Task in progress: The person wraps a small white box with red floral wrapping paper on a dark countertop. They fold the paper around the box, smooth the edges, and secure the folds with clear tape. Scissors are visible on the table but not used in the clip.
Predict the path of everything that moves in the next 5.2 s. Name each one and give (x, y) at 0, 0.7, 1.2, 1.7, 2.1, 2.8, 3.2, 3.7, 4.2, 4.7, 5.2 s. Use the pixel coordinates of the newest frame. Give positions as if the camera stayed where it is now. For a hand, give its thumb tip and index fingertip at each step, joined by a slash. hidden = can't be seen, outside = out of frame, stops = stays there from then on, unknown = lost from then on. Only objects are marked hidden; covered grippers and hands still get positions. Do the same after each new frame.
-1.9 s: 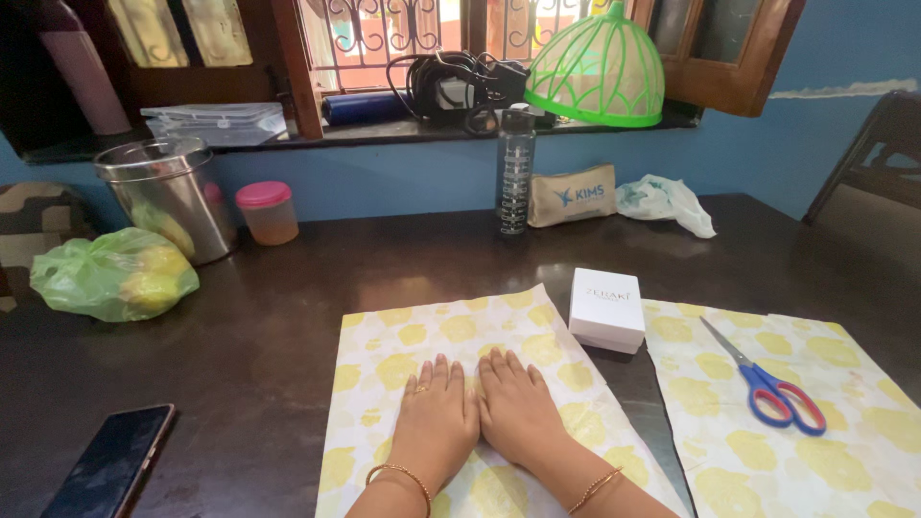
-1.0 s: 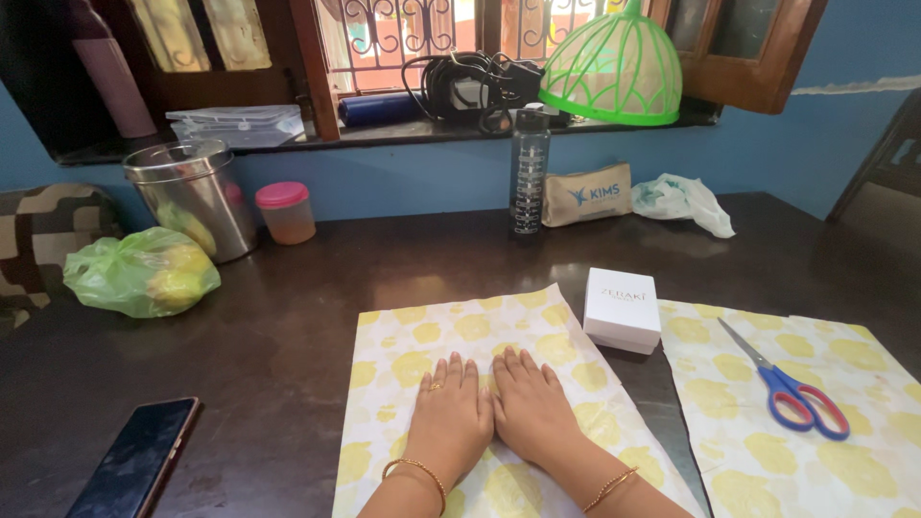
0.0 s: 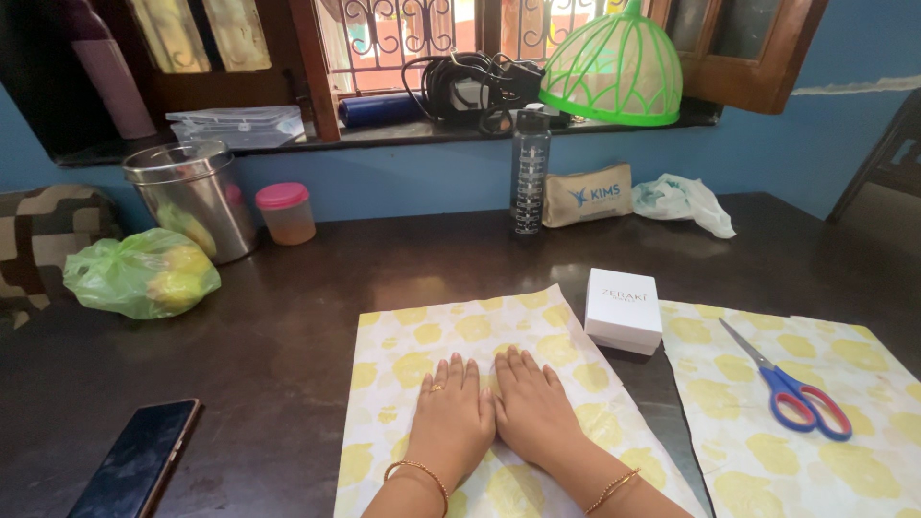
small white box: (623, 309) (623, 309) (623, 309) (611, 295) stops
red floral wrapping paper sheet: (501, 411) (501, 411) (501, 411) (501, 411) (501, 411) (502, 408) (475, 400) (579, 363) (540, 293) (550, 430) (531, 424)
left hand: (486, 395)/(469, 364) (485, 395)/(469, 366) (485, 392)/(468, 362) (498, 406)/(471, 364) (498, 410)/(473, 364) (456, 412)/(454, 389) (352, 364)/(392, 373) (349, 377)/(345, 368) (282, 374)/(274, 360) (472, 490)/(476, 432) (527, 446)/(484, 366)
right hand: (495, 396)/(503, 354) (497, 399)/(504, 359) (494, 396)/(501, 357) (573, 310)/(601, 276) (586, 335)/(606, 289) (606, 516)/(583, 467) (641, 478)/(631, 428) (731, 325)/(703, 330) (667, 340)/(668, 317) (661, 349)/(645, 340) (595, 307)/(624, 280)

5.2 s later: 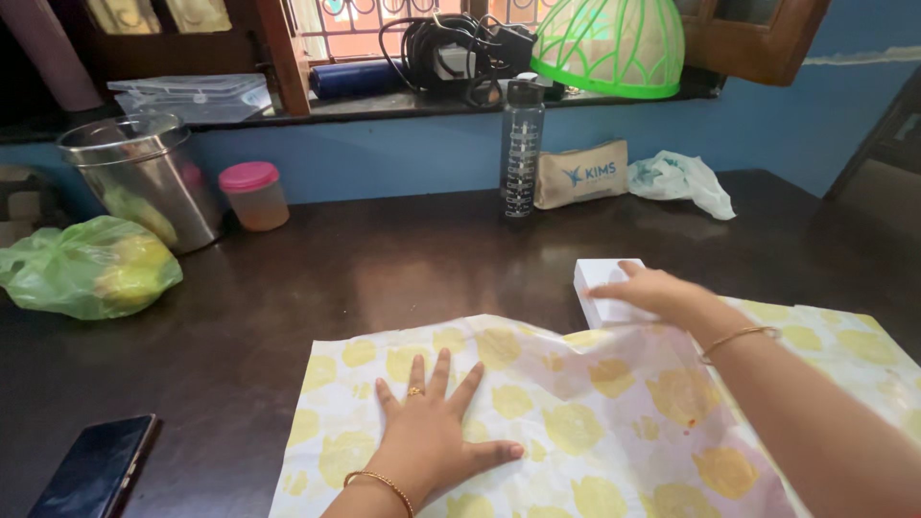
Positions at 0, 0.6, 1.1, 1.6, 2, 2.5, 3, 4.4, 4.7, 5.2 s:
small white box: (614, 294) (605, 274) (539, 409) (531, 415) (532, 407) (531, 412) (533, 413) hidden (531, 331) hidden
red floral wrapping paper sheet: (525, 432) (502, 426) (505, 428) (505, 428) (502, 420) (505, 424) (487, 422) (575, 412) (567, 412) (530, 401)
left hand: (521, 458)/(474, 367) (508, 438)/(458, 359) (499, 424)/(457, 360) (409, 414)/(358, 365) (351, 412)/(277, 383) (335, 420)/(293, 421) (316, 334)/(339, 344) (613, 391)/(592, 348) (606, 386)/(571, 372) (565, 443)/(558, 373)
right hand: (593, 297)/(622, 266) (608, 295)/(628, 225) (515, 430)/(547, 344) (508, 433)/(538, 354) (505, 428)/(520, 353) (502, 428)/(519, 352) (499, 433)/(520, 357) (687, 448)/(700, 418) outside/(551, 501) (663, 473)/(668, 413)

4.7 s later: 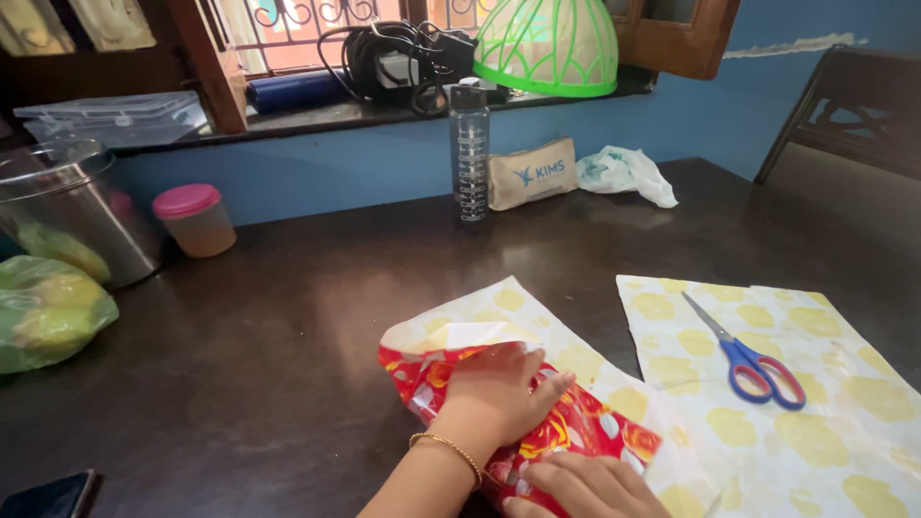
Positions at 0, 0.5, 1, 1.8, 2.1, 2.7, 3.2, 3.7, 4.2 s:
red floral wrapping paper sheet: (532, 410) (494, 404) (502, 411) (485, 376) (492, 389) (490, 390) (491, 391) (494, 389) (486, 397)
left hand: (567, 380)/(534, 369) (526, 446)/(515, 374) (347, 453)/(340, 422) (349, 428)/(363, 437) (357, 395)/(347, 399) (534, 427)/(497, 362) (514, 417)/(482, 355) (500, 419)/(479, 351) (354, 351)/(314, 352)
right hand: outside/(523, 502) (628, 459)/(628, 399) (656, 389)/(650, 372) (631, 397)/(621, 415) (633, 393)/(629, 408) (630, 398)/(626, 409) (494, 391)/(477, 356) (493, 393)/(501, 351) (489, 404)/(495, 361)

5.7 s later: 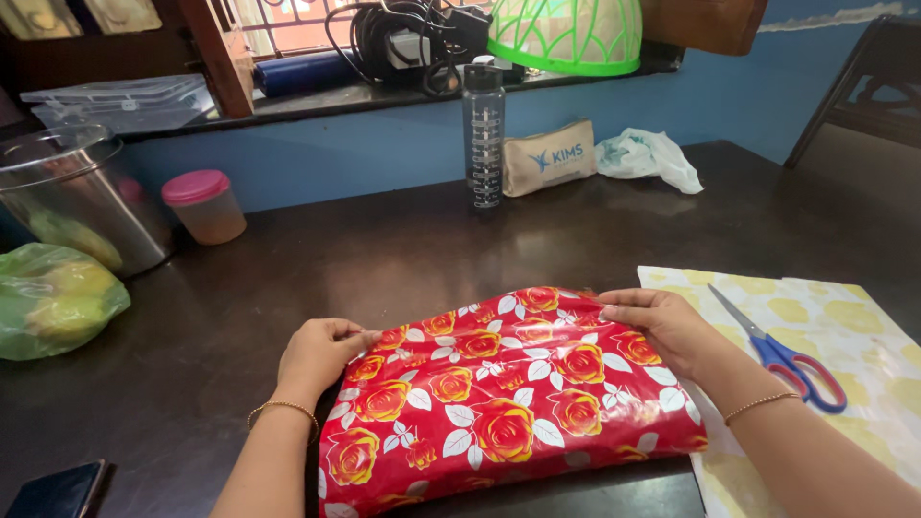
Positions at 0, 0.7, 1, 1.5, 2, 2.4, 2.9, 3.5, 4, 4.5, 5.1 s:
left hand: (377, 337)/(363, 345) (340, 337)/(326, 394) (347, 378)/(372, 413) (359, 393)/(367, 400) (357, 381)/(383, 386) (383, 391)/(405, 404) (379, 409)/(411, 416) (395, 419)/(393, 367) (470, 385)/(473, 370) (474, 371)/(459, 383) (473, 371)/(458, 382)
right hand: (610, 309)/(600, 302) (608, 320)/(608, 320) (622, 352)/(604, 351) (606, 350)/(598, 336) (469, 447)/(467, 379) (468, 445)/(470, 378) (471, 445)/(472, 375) (474, 445)/(476, 374) (483, 389)/(483, 361) (496, 353)/(516, 376) (589, 340)/(599, 319)

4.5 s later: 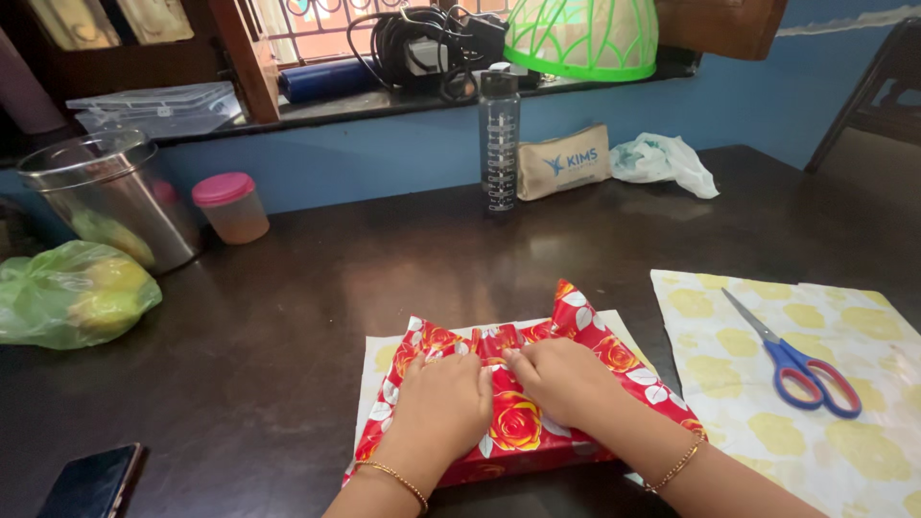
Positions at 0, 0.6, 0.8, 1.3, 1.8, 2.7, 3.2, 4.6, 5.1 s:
left hand: (487, 370)/(472, 382) (486, 370)/(472, 381) (486, 368)/(472, 381) (486, 371)/(472, 382) (487, 373)/(471, 386) (418, 354)/(409, 369) (378, 366)/(369, 384) (493, 378)/(475, 392) (497, 374)/(479, 386)
right hand: (509, 354)/(528, 376) (601, 343)/(611, 323) (607, 348)/(609, 324) (634, 338)/(626, 334) (611, 333)/(601, 320) (498, 387)/(498, 371) (496, 388)/(496, 369) (576, 346)/(599, 360) (507, 375)/(515, 373)

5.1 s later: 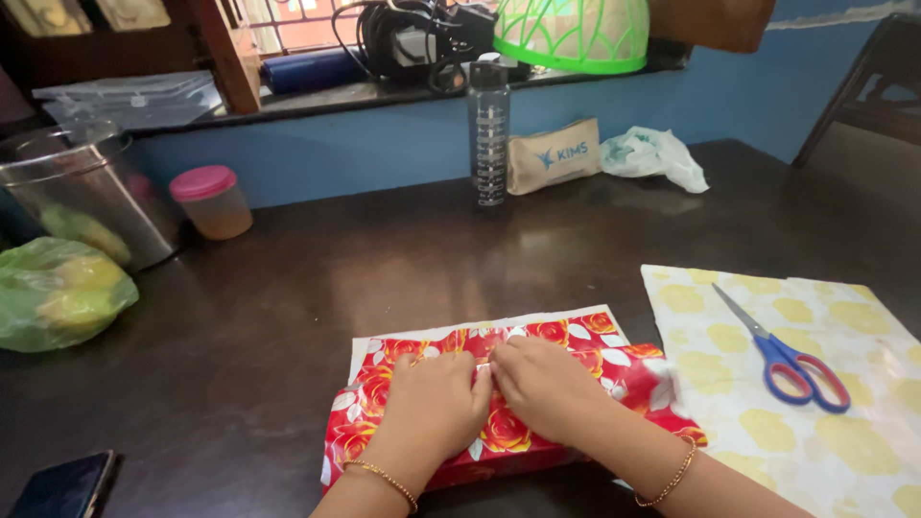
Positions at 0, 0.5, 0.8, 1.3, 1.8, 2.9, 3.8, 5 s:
left hand: (486, 370)/(467, 382) (485, 371)/(464, 386) (486, 371)/(465, 386) (420, 365)/(402, 376) (418, 345)/(413, 329) (509, 407)/(452, 397) (509, 409)/(452, 402) (507, 398)/(459, 391)
right hand: (495, 372)/(503, 369) (526, 347)/(562, 374) (539, 334)/(563, 342) (494, 371)/(504, 372) (492, 370)/(506, 375) (486, 327)/(484, 317) (486, 334)/(491, 328) (502, 358)/(495, 355)

